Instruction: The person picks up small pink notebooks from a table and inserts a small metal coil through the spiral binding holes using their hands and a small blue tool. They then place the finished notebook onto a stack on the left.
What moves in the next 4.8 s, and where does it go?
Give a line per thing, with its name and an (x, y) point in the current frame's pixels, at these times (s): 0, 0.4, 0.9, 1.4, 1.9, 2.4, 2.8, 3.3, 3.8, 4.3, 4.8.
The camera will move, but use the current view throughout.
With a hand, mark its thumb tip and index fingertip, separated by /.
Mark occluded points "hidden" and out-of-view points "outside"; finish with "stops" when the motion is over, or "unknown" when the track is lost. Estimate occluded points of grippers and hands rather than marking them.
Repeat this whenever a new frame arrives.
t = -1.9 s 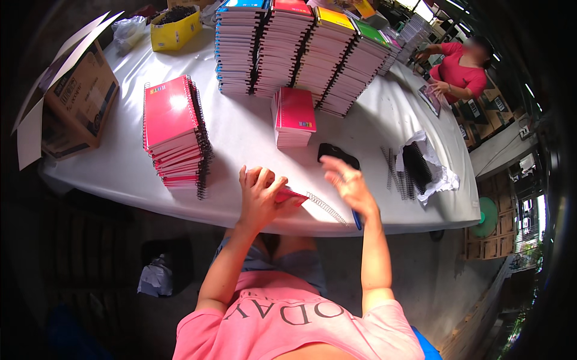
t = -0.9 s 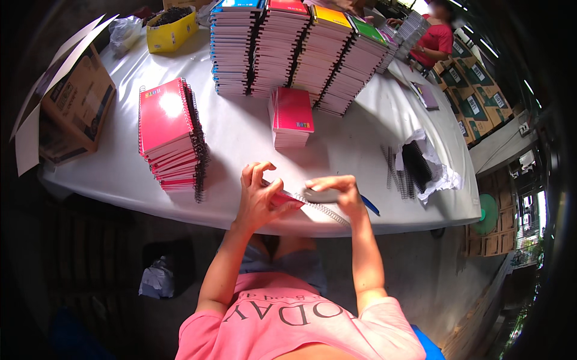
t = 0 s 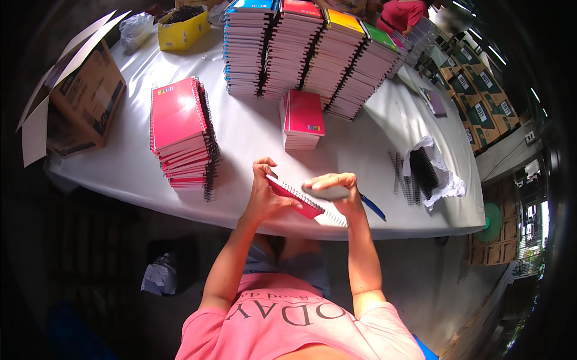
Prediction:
small pink notebook: (294, 200) (297, 197) (299, 189) (303, 176) (294, 163) (245, 137) (176, 112) stops
small pink notebook: (305, 113) (305, 113) (305, 113) (305, 113) (305, 113) (305, 113) (305, 113) (310, 114) (318, 162) (282, 189) (280, 190)
black rubber pad: (326, 191) (297, 177) (329, 171) stops
blue-handled pliers: (371, 206) (371, 206) (370, 204) (317, 214) (358, 201) (374, 201) stops
metal spiral coil: (311, 203) (303, 196) (308, 180) (309, 174) (296, 151) (220, 126) (149, 119) stops
left hand: (301, 207)/(270, 172) (299, 192)/(274, 172) (290, 184)/(258, 155) (292, 189)/(262, 162) (271, 167)/(260, 151) (224, 175)/(200, 162) (172, 129)/(165, 119) (191, 139)/(158, 122) (297, 181)/(282, 152) (270, 191)/(270, 183) (296, 191)/(271, 178)
right hand: (319, 193)/(307, 184) (317, 180)/(304, 170) (361, 211)/(371, 196) (307, 219)/(305, 197) (356, 205)/(359, 192) (288, 116)/(302, 85) (186, 90)/(196, 68) (309, 112)/(319, 109) (317, 166)/(334, 151) (382, 168)/(399, 163) (397, 167)/(398, 159)

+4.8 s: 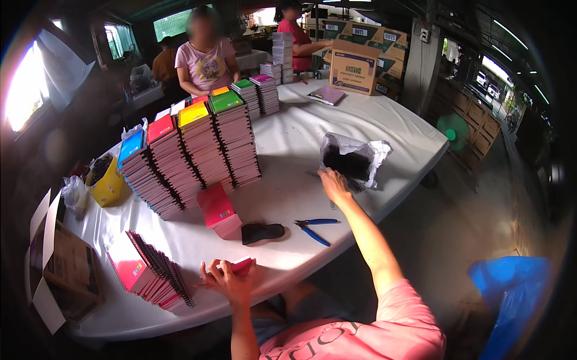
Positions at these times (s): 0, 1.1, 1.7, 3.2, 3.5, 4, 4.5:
small pink notebook: (236, 269) (235, 267) (234, 264) (238, 272) (242, 271) (250, 272) (253, 274)
black rubber pad: (262, 233) (262, 233) (262, 233) (271, 259) (263, 250) (272, 246) (281, 249)
metal spiral coil: (323, 177) (269, 248) (280, 254) (292, 259) (277, 265) (269, 264) (264, 266)
left hand: (252, 261)/(226, 265) (260, 259)/(237, 255) (257, 261)/(239, 252) (260, 269)/(239, 263) (260, 271)/(237, 266) (263, 274)/(238, 267) (263, 274)/(230, 267)
right hand: (325, 179)/(321, 173) (264, 255)/(256, 249) (266, 259)/(257, 245) (269, 252)/(264, 250) (274, 248)/(261, 248) (272, 254)/(261, 253) (261, 261)/(252, 260)

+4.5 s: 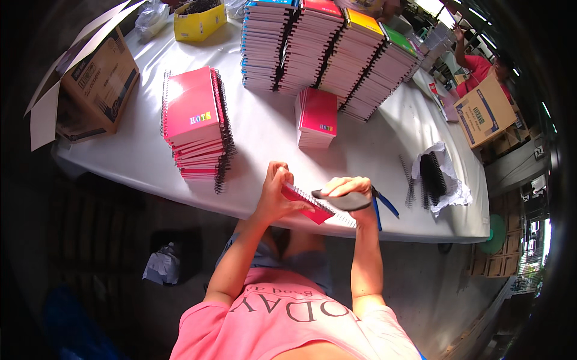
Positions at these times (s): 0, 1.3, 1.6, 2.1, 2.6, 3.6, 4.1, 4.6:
small pink notebook: (307, 204) (307, 181) (305, 176) (311, 169) (308, 161) (190, 100) stops
small pink notebook: (319, 112) (319, 112) (319, 112) (319, 112) (319, 112) (319, 112) (326, 113) (299, 186)
black rubber pad: (343, 200) (344, 170) stops
blue-handled pliers: (380, 203) (378, 202) (327, 206) (317, 220) (381, 207) stops
metal spiral coil: (321, 205) (311, 175) (312, 174) (318, 169) (306, 140) (216, 95) stops
left hand: (313, 211)/(287, 181) (297, 184)/(273, 159) (300, 184)/(271, 158) (298, 188)/(281, 174) (276, 176)/(252, 162) (174, 127)/(169, 110) (310, 175)/(286, 138) (290, 187)/(307, 173)
right hand: (326, 199)/(320, 192) (375, 212)/(383, 198) (319, 218)/(326, 196) (321, 221)/(310, 209) (348, 198)/(361, 171) (291, 76)/(313, 59) (331, 132)/(344, 127) (396, 164)/(402, 157)

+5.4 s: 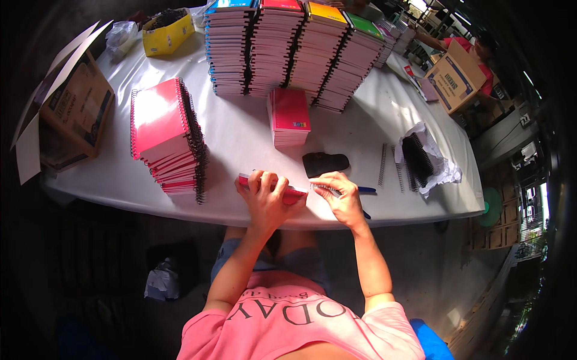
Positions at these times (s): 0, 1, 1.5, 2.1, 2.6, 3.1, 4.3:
small pink notebook: (275, 189) (284, 196) (280, 199) (284, 190) (286, 194) (285, 192) (294, 172)
black rubber pad: (325, 164) (321, 164) (311, 198) (303, 185) (293, 170) (284, 162) (305, 152)
blue-handled pliers: (364, 196) (364, 196) (364, 196) (364, 196) (364, 196) (364, 196) (304, 222)
metal spiral coil: (328, 189) (328, 202) (336, 226) (319, 210) (304, 195) (292, 191) (301, 170)
left hand: (301, 195)/(285, 185) (298, 202)/(278, 186) (296, 205)/(277, 188) (298, 198)/(278, 180) (286, 189)/(255, 164) (289, 194)/(257, 166) (290, 190)/(286, 185)
right hand: (315, 190)/(313, 180) (332, 167)/(325, 156) (326, 202)/(313, 195) (324, 191)/(309, 181) (310, 183)/(298, 174) (309, 168)/(296, 155) (311, 222)/(296, 212)

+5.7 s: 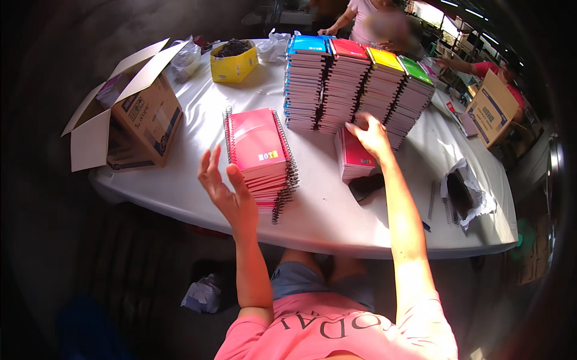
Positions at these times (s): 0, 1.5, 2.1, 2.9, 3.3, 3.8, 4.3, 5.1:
small pink notebook: (357, 147) (337, 211) (344, 212) (345, 220) (339, 219) (354, 222) (349, 225) (360, 205)
black rubber pad: (366, 186) (366, 186) (366, 186) (374, 217) (361, 225) (367, 209) (357, 209) (407, 184)
blue-handled pliers: (426, 227) (426, 227) (426, 227) (426, 227) (426, 227) (426, 227) (426, 227) (408, 219)
metal spiral coil: hidden (381, 215) (379, 222) (375, 236) (371, 239) (370, 229) (361, 232) (363, 201)
left hand: (233, 165)/(220, 150) (357, 221)/(346, 209) (363, 225)/(347, 204) (359, 229)/(340, 210) (355, 229)/(340, 209) (357, 228)/(335, 200) (351, 231)/(330, 197) (345, 210)/(320, 186)
right hand: (341, 129)/(351, 118) (373, 217)/(374, 209) (369, 221)/(371, 202) (373, 222)/(372, 215) (370, 219)/(365, 212) (370, 218)/(365, 209) (354, 217)/(346, 208) (397, 231)/(403, 214)

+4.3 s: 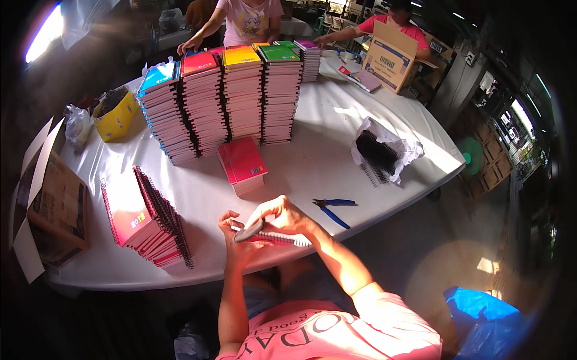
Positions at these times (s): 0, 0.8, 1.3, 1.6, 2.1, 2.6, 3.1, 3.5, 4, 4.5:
small pink notebook: (264, 238) (259, 220) (254, 220) (248, 217) (240, 212) (135, 158) (125, 208) stops
small pink notebook: (243, 160) (243, 160) (243, 160) (243, 160) (243, 160) (243, 160) (244, 159) (245, 157) (271, 213) (241, 236)
black rubber pad: (250, 230) (291, 184) stops
blue-handled pliers: (333, 208) (323, 210) (271, 240) (272, 246) (325, 212) stops
metal spiral coil: (279, 239) (261, 214) (257, 215) (251, 213) (238, 191) (147, 185) (146, 197) (142, 193) stops
left hand: (271, 242)/(235, 218) (250, 229)/(213, 218) (251, 233)/(215, 226) (247, 230)/(210, 227) (214, 242)/(197, 232) (134, 236)/(111, 225) (154, 235)/(112, 223) (138, 228)/(124, 223) (253, 223)/(243, 204) (262, 236)/(246, 226)
right hand: (262, 231)/(249, 226) (318, 223)/(316, 204) (269, 254)/(257, 236) (278, 244)/(267, 231) (265, 197)/(263, 173) (117, 139)/(107, 138) (117, 203)/(105, 213) (247, 165)/(257, 160) (282, 244)/(275, 214) (365, 151)/(364, 139)

